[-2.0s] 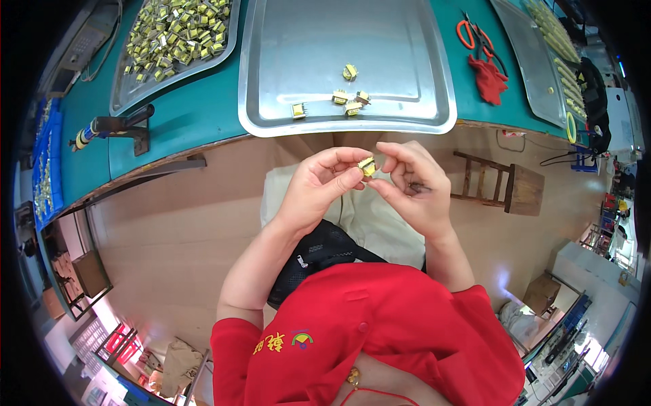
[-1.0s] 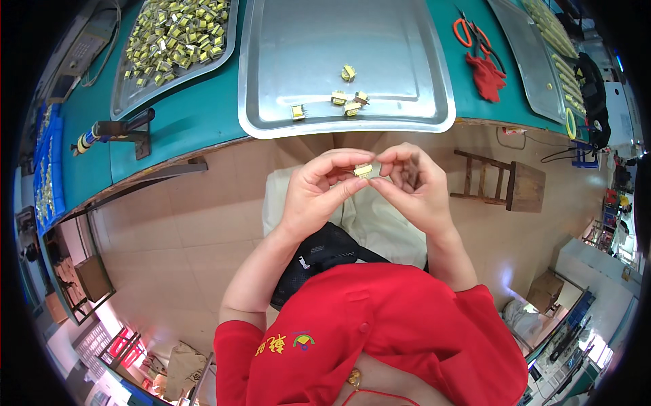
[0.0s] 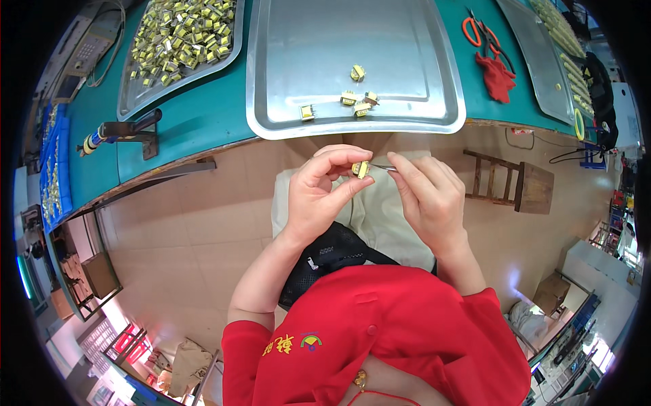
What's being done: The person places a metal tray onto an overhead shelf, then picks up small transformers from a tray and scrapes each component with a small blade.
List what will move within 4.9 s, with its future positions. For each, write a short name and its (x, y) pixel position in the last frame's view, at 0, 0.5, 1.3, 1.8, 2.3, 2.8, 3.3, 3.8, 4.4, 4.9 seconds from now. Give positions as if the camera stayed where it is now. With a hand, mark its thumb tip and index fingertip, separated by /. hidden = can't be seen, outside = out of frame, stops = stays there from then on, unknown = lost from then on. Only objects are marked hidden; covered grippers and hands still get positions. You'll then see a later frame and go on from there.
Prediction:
small yellow transformer: (361, 168) (360, 169) (360, 166) (361, 175) (365, 180) (367, 183) (366, 187) (365, 185) (370, 186) (370, 189)
small metal blade: (392, 168) (390, 168) (403, 165) (418, 175) (419, 180) (419, 182) (418, 184) (417, 184) (419, 187) (423, 181)
left hand: (365, 182)/(364, 156) (365, 183)/(361, 156) (354, 172)/(360, 149) (350, 178)/(364, 157) (356, 182)/(369, 161) (359, 185)/(372, 167) (359, 187)/(373, 170) (356, 186)/(372, 168) (358, 184)/(374, 169) (357, 184)/(376, 174)
right hand: (397, 174)/(397, 158) (395, 174)/(396, 156) (396, 168)/(401, 151) (370, 191)/(403, 177) (372, 193)/(407, 185) (372, 196)/(407, 187) (373, 200)/(408, 191) (372, 204)/(406, 189) stops

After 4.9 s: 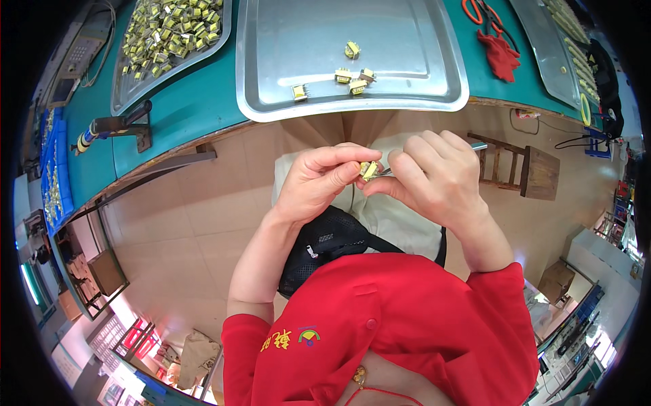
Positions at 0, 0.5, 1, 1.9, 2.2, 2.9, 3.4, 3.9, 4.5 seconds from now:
small yellow transformer: (369, 171) (369, 176) (368, 178) (361, 169) (363, 167) (357, 156) (362, 159) (362, 156) (355, 160)
small yellow transformer: (367, 75) (367, 75) (367, 75) (367, 75) (367, 75) (367, 75) (367, 75) (367, 75) (375, 105)
small metal blade: (425, 161) (427, 164) (426, 166) (424, 167) (421, 166) (419, 166) (404, 168) (404, 160) (393, 81)
left hand: (356, 166)/(375, 154) (355, 169)/(375, 159) (354, 174)/(374, 162) (350, 170)/(365, 148) (352, 169)/(365, 148) (350, 161)/(355, 140) (358, 170)/(362, 148) (357, 167)/(363, 144) (339, 146)/(352, 139)
right hand: (372, 188)/(410, 170) (374, 190)/(412, 177) (372, 192)/(412, 180) (378, 190)/(419, 174) (375, 186)/(413, 171) (388, 179)/(413, 172) (369, 177)/(396, 166) (377, 168)/(404, 158) (396, 89)/(384, 72)

